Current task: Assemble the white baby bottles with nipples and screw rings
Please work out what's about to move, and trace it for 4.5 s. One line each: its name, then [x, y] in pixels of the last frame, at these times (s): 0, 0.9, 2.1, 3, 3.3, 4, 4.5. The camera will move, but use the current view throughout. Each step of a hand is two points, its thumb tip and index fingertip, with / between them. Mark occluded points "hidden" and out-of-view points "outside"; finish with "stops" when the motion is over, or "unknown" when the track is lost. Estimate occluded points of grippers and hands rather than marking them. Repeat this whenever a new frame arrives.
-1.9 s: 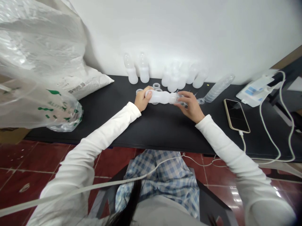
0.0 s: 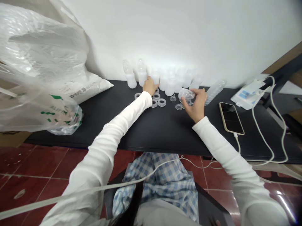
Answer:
white screw ring: [182, 94] [165, 103] [172, 100] [167, 99] [166, 100] [169, 101] [163, 102]
clear nipple: [188, 95] hidden hidden [173, 99] [173, 100] [174, 102] [172, 104]
clear dome cap: [190, 95] [172, 103] [178, 100] [174, 99] [171, 100] [175, 102] [169, 104]
left hand: [159, 85]/[152, 78] [159, 95]/[164, 109] [171, 106]/[171, 106] [163, 103]/[164, 103] [165, 100]/[162, 102] [166, 102]/[164, 105] [160, 95]/[157, 103]
right hand: [181, 98]/[189, 90] [168, 98]/[175, 104] [182, 95]/[179, 100] [167, 103]/[171, 99] [171, 104]/[166, 102] [167, 105]/[170, 97] [171, 105]/[167, 111]

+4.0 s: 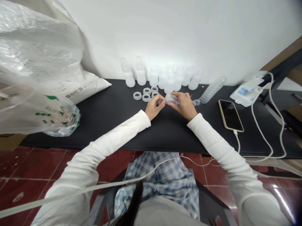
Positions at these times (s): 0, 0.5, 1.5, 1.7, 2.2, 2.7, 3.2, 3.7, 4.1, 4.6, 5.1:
white screw ring: [168, 99] [162, 100] [160, 103] [161, 102] [162, 99] [167, 97] [168, 97] [165, 101] [155, 103] [154, 106] [144, 105]
clear nipple: [174, 100] [171, 102] [166, 107] [166, 107] [165, 98] [170, 96] [171, 97] [169, 102] [169, 104] [171, 102] [172, 102]
clear dome cap: [175, 100] [169, 102] [210, 103] [210, 100] [208, 98] stops
left hand: [165, 101]/[164, 103] [160, 93]/[156, 102] [161, 95]/[156, 103] [161, 95]/[156, 103] [164, 95]/[161, 100] [167, 99]/[166, 100] [167, 99]/[164, 101] [167, 99]/[162, 103] [157, 97]/[152, 104] [156, 103]/[153, 105] [145, 102]/[139, 106]
right hand: [167, 103]/[169, 95] [170, 104]/[167, 109] [207, 103]/[215, 98] [205, 102]/[214, 96] [211, 91]/[215, 86] [170, 100]/[171, 98] [168, 101]/[170, 95] [170, 105]/[167, 107] [171, 107]/[167, 107] [174, 102]/[170, 100] [173, 103]/[170, 99]

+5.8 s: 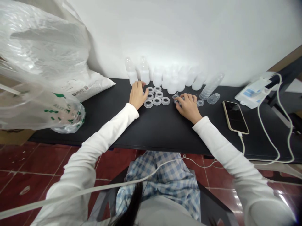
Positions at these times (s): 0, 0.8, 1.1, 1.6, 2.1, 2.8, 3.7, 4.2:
white baby bottle body: [158, 77] [160, 86] [162, 86] [160, 74] stops
white baby bottle body: [145, 77] [145, 77] [145, 77] [145, 77] [145, 77] [146, 74] [166, 103] [165, 105]
white screw ring: [144, 67] [144, 67] [144, 67] [144, 67] [144, 67] [145, 66] [181, 104] [178, 105]
clear nipple: [143, 62] [143, 62] [143, 62] [143, 62] [143, 62] [144, 61] [186, 104] [184, 106]
clear dome cap: [143, 60] [143, 60] [143, 60] [143, 60] [143, 60] [144, 59] [188, 104] [185, 106]
left hand: [147, 89]/[145, 85] [159, 90]/[156, 78] [161, 92]/[158, 81] [161, 80]/[158, 75] [154, 81]/[151, 71] [149, 78]/[143, 71] [166, 112]/[164, 99] [164, 98]/[161, 102]
right hand: [178, 102]/[175, 98] [179, 100]/[179, 93] [177, 102]/[176, 94] [178, 101]/[176, 97] [177, 102]/[175, 100] [177, 102]/[175, 99] [186, 102]/[185, 106] [179, 106]/[181, 104]

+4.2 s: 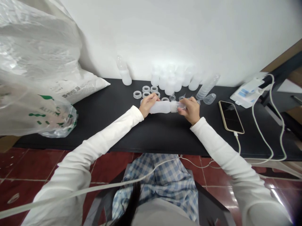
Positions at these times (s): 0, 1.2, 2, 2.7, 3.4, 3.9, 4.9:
white baby bottle body: [160, 107] [153, 95] [149, 84] [146, 76] stops
white screw ring: [174, 107] [182, 97] [175, 99] [173, 101] [166, 103] [167, 101] [164, 103]
clear nipple: [180, 107] [188, 100] [182, 102] [179, 103] [172, 105] [174, 102] [174, 101]
clear dome cap: [182, 107] [190, 101] [184, 103] [180, 104] [174, 105] [176, 102] [171, 104]
left hand: [160, 99]/[158, 103] [145, 84]/[148, 91] unknown
right hand: [176, 107]/[178, 105] [181, 101]/[180, 102] [174, 104]/[179, 96] [172, 103]/[177, 98] [166, 108]/[168, 102] [170, 104]/[173, 98] [169, 109]/[165, 103]

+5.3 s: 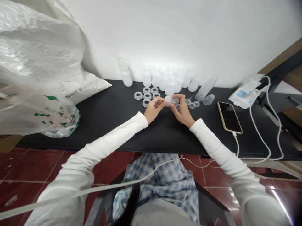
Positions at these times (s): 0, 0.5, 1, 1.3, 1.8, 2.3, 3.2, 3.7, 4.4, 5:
white screw ring: [168, 101] [167, 102] [171, 102] [170, 104] [163, 103] [160, 100] [157, 101] [158, 101] [161, 100] [165, 105]
clear nipple: [174, 101] [173, 104] hidden hidden hidden [164, 102] [161, 103] [162, 101] [166, 100] [170, 106]
clear dome cap: [176, 102] [175, 105] [178, 102] [177, 104] [170, 104] [187, 94] [215, 93] stops
left hand: [169, 101]/[165, 103] [168, 100]/[163, 104] [173, 107]/[169, 106] [171, 105]/[168, 108] [164, 100]/[159, 104] [160, 92]/[155, 102] [156, 95]/[154, 102] [157, 94]/[154, 102] [163, 97]/[160, 102] [169, 105]/[165, 100]
right hand: [170, 105]/[172, 98] [167, 108]/[169, 102] [174, 100]/[175, 99] [175, 99]/[178, 104] [167, 109]/[165, 105] [185, 98]/[183, 92] [213, 84]/[220, 77] [228, 84]/[237, 74] [193, 94]/[192, 88] [169, 108]/[171, 108]

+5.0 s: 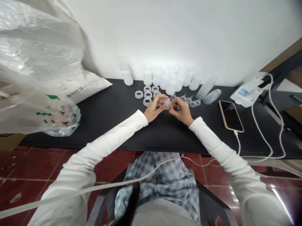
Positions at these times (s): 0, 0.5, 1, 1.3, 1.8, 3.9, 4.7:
white screw ring: [166, 104] [148, 93] [132, 89] [134, 91] stops
clear nipple: [171, 105] [195, 91] [193, 97] stops
white baby bottle with nipple and ring: [127, 75] [127, 75] [127, 75] [127, 75] [127, 75] [156, 93] [163, 101]
clear dome cap: [122, 61] [122, 61] [122, 61] [122, 61] [123, 62] hidden [221, 91]
left hand: [170, 104]/[166, 99] [148, 87]/[149, 90] [133, 89]/[128, 87] [134, 91]/[131, 88] [133, 83]/[124, 77] [142, 87]/[149, 92] [157, 101]/[158, 95]
right hand: [170, 107]/[172, 107] [192, 92]/[192, 89] [197, 96]/[193, 94] [198, 94]/[194, 89] [192, 91]/[188, 89] unknown

